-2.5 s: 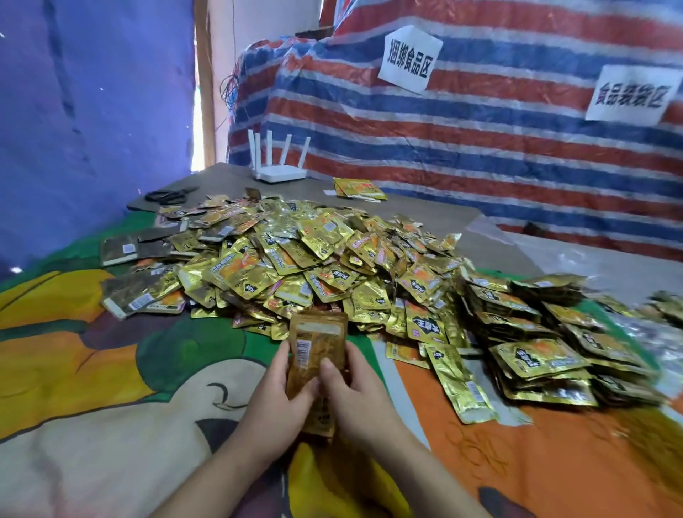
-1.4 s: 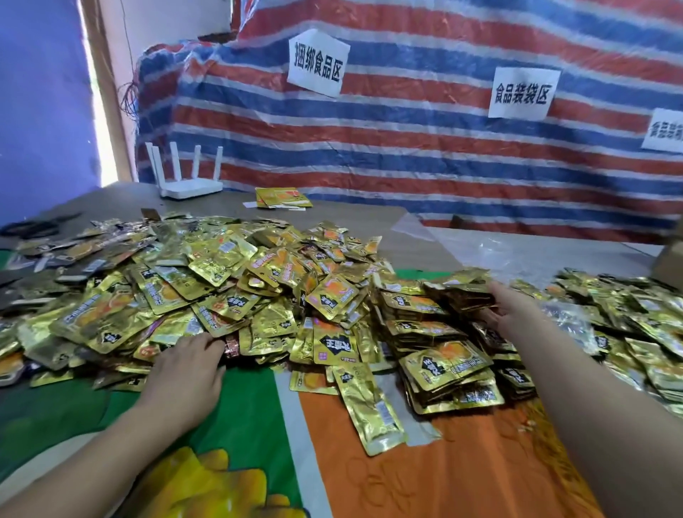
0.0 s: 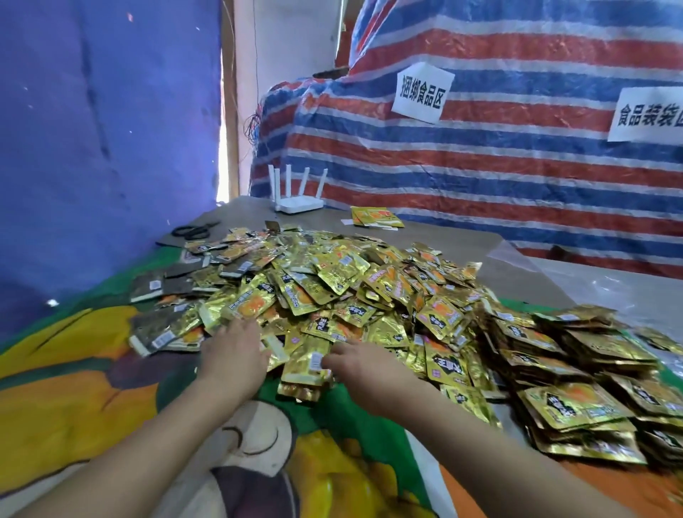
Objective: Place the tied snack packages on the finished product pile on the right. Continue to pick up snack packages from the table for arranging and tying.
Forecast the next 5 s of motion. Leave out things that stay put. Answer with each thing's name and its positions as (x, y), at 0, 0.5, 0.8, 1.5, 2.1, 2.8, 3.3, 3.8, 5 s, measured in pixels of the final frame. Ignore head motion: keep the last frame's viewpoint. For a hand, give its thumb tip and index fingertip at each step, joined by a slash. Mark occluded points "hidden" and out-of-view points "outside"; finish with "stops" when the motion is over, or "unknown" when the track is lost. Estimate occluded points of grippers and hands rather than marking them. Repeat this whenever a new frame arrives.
bundle of gold snack packets: (267, 347) (255, 360) (235, 365) (245, 367) (237, 374) (263, 366) (246, 347) (307, 388) (316, 424)
left hand: (271, 346)/(254, 323) (266, 375)/(249, 356) (243, 371)/(221, 357) (247, 370)/(245, 328) (236, 380)/(234, 339) (256, 377)/(255, 357) (246, 361)/(230, 318) (314, 390)/(294, 353) (327, 451)/(316, 405)
right hand: (347, 368)/(323, 362) (312, 363)/(277, 345) (305, 391)/(287, 343) (293, 413)/(274, 376) (304, 415)/(300, 386) (320, 377)/(306, 362) (333, 380)/(320, 350) (339, 352)/(324, 342) (468, 437)/(455, 433)

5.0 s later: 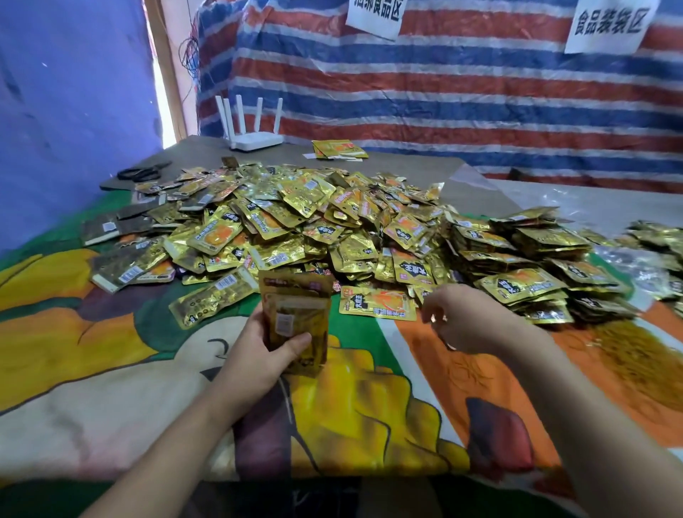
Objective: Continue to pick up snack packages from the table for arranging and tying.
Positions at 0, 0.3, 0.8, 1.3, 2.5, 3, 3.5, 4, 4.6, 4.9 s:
bundle of gold snack packets: (297, 320) (295, 322) (298, 320) (300, 321) (298, 321) (330, 317) (341, 331) (304, 329) (290, 322) (293, 305)
yellow rubber band: hidden (443, 347) (398, 335) (365, 345) (389, 312) (344, 262) (331, 308) (336, 282) (313, 314) (294, 334)
left hand: (309, 339)/(295, 307) (309, 339)/(293, 305) (308, 339)/(292, 308) (309, 337)/(294, 306) (307, 335)/(291, 304) (325, 338)/(320, 308) (337, 362)/(337, 300) (310, 338)/(284, 309) (293, 322)/(277, 299) (305, 317)/(282, 288)
right hand: (433, 319)/(422, 319) (440, 343)/(428, 339) (386, 320)/(385, 310) (357, 339)/(356, 328) (388, 296)/(392, 290) (341, 278)/(354, 246) (326, 338)/(320, 296) (341, 276)/(349, 254) (320, 310)/(357, 330) (288, 348)/(315, 359)

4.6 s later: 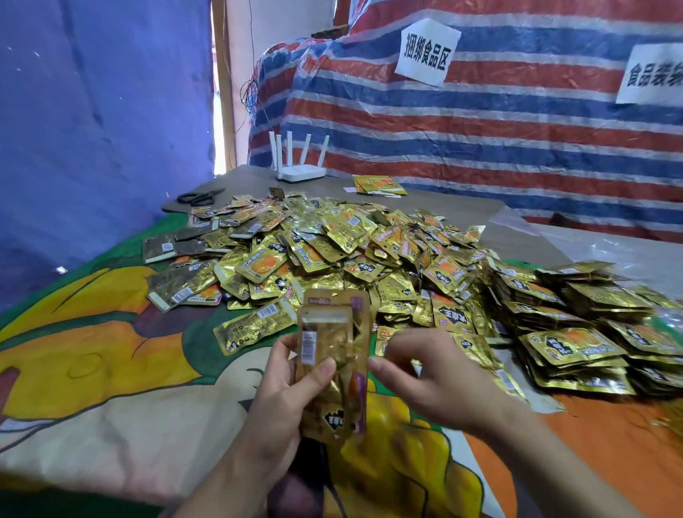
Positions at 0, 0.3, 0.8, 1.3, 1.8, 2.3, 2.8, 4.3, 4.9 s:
bundle of gold snack packets: (333, 363) (339, 347) (335, 390) (344, 366) (368, 343) (372, 347) (385, 365) (397, 364) (392, 358)
yellow rubber band: (357, 359) (340, 379) (342, 378) (352, 368) hidden hidden hidden hidden hidden
left hand: (337, 365)/(320, 337) (347, 360)/(326, 327) (328, 388)/(351, 365) (345, 374)/(338, 330) (371, 365)/(363, 327) (369, 369)/(372, 330) (366, 326)/(384, 333) (387, 380)/(383, 337) (370, 378)/(368, 342)
right hand: (366, 356)/(400, 380) (333, 393)/(359, 408) (345, 390)/(388, 387) (362, 366)/(384, 381) (370, 354)/(370, 325) (371, 353)/(369, 327) (398, 331)/(360, 337) (408, 336)/(397, 331) (399, 347)/(390, 332)

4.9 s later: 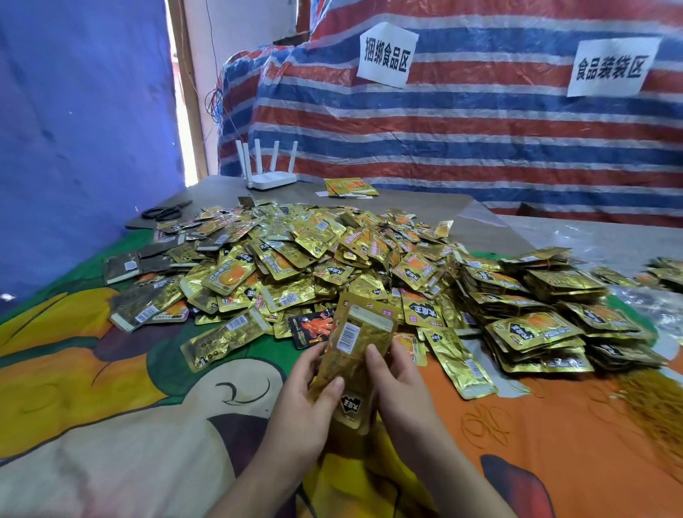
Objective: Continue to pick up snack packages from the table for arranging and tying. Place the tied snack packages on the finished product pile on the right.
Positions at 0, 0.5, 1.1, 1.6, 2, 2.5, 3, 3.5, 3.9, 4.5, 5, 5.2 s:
bundle of gold snack packets: (355, 360) (353, 358) (363, 344) (465, 281) (594, 271) (579, 293) (580, 294) (541, 272) stops
stack of snack packets with black front packet: (313, 328) (313, 328) (313, 328) (313, 328) (313, 328) (313, 328) (313, 328) (313, 328) (328, 312) (279, 321) (236, 331) (233, 329)
left hand: (339, 382)/(335, 345) (340, 380)/(329, 342) (344, 371)/(334, 332) (349, 310)/(341, 289) (322, 315)/(318, 303) (323, 318)/(321, 310) (321, 318)/(321, 311) (307, 307)/(308, 305) (329, 322)/(319, 308) (287, 342)/(282, 330) (253, 348)/(240, 331) (251, 347)/(242, 306)
right hand: (365, 348)/(357, 334) (369, 348)/(348, 339) (359, 344)/(354, 336) (463, 277)/(458, 284) (600, 260)/(607, 271) (593, 288)/(621, 315) (603, 291)/(647, 309) (379, 331)/(381, 339) (375, 344)/(384, 330) (359, 381)/(359, 367) (327, 341)/(312, 321) (316, 331)/(284, 316)

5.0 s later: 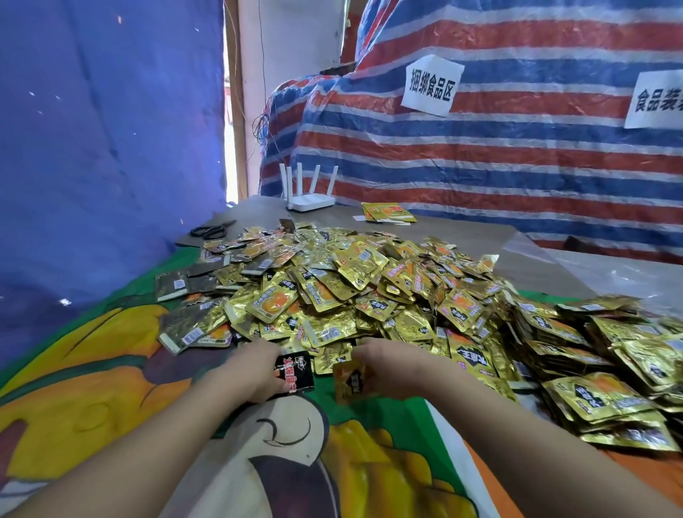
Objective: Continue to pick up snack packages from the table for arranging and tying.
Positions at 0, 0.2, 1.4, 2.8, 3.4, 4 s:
stack of snack packets with black front packet: (288, 375) (290, 374) (280, 382) (269, 346) (256, 360) (296, 379)
left hand: (293, 383)/(281, 363) (291, 381)/(285, 337) (275, 414)/(280, 394) (278, 349)/(251, 324) (267, 353)/(231, 333) (309, 371)/(294, 361)
right hand: (370, 383)/(354, 359) (358, 370)/(325, 350) (326, 358)/(321, 325) (316, 349)/(323, 337) (317, 369)/(315, 343) (371, 395)/(370, 371)

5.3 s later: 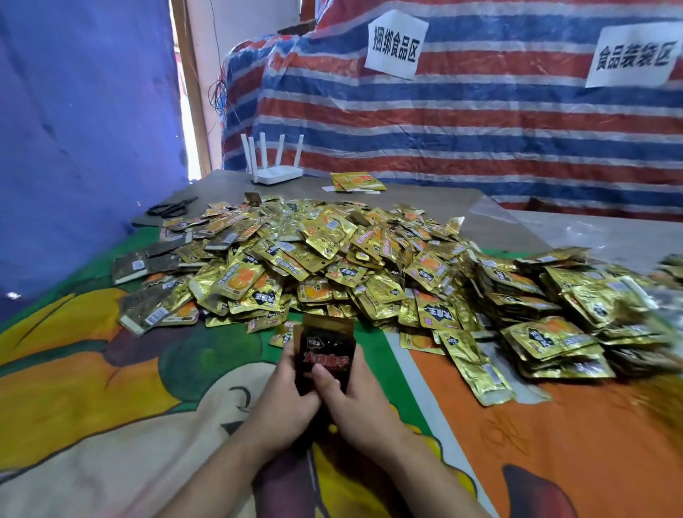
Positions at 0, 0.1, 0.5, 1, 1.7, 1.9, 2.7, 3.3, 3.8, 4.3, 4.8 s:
stack of snack packets with black front packet: (324, 361) (322, 362) (320, 369) (320, 366) (325, 368) (327, 369) (327, 369) (328, 369) (327, 367) (336, 364) (341, 352)
yellow rubber band: hidden hidden hidden (485, 405) (412, 343) (405, 349) (396, 381) (402, 355) (419, 350) (374, 314) (336, 347)
left hand: (328, 385)/(320, 344) (328, 382)/(318, 352) (333, 381)/(317, 352) (331, 380)/(317, 353) (336, 381)/(317, 349) (338, 382)/(319, 348) (338, 381)/(322, 348) (340, 380)/(324, 345) (340, 378)/(322, 339) (347, 376)/(333, 338) (349, 385)/(331, 322)
right hand: (314, 368)/(318, 346) (325, 367)/(326, 348) (488, 410)/(480, 407) (482, 388)/(485, 395) (409, 343)/(414, 329) (404, 341)/(415, 338) (395, 382)/(390, 365) (393, 350)/(396, 340) (421, 337)/(422, 338) (375, 330)/(382, 297) (336, 374)/(327, 319)

